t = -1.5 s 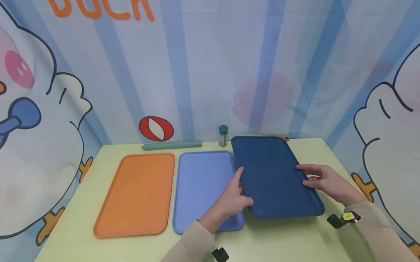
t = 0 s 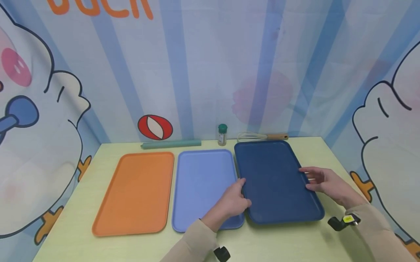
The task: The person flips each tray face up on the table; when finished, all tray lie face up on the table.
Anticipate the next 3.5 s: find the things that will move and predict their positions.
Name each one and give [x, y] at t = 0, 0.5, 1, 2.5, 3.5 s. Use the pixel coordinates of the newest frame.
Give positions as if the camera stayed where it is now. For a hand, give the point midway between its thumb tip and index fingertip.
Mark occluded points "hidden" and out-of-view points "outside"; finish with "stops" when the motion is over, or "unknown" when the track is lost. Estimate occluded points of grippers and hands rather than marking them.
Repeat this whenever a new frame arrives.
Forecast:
left hand: [244, 184] [244, 185] [247, 185] [253, 186] [255, 186]

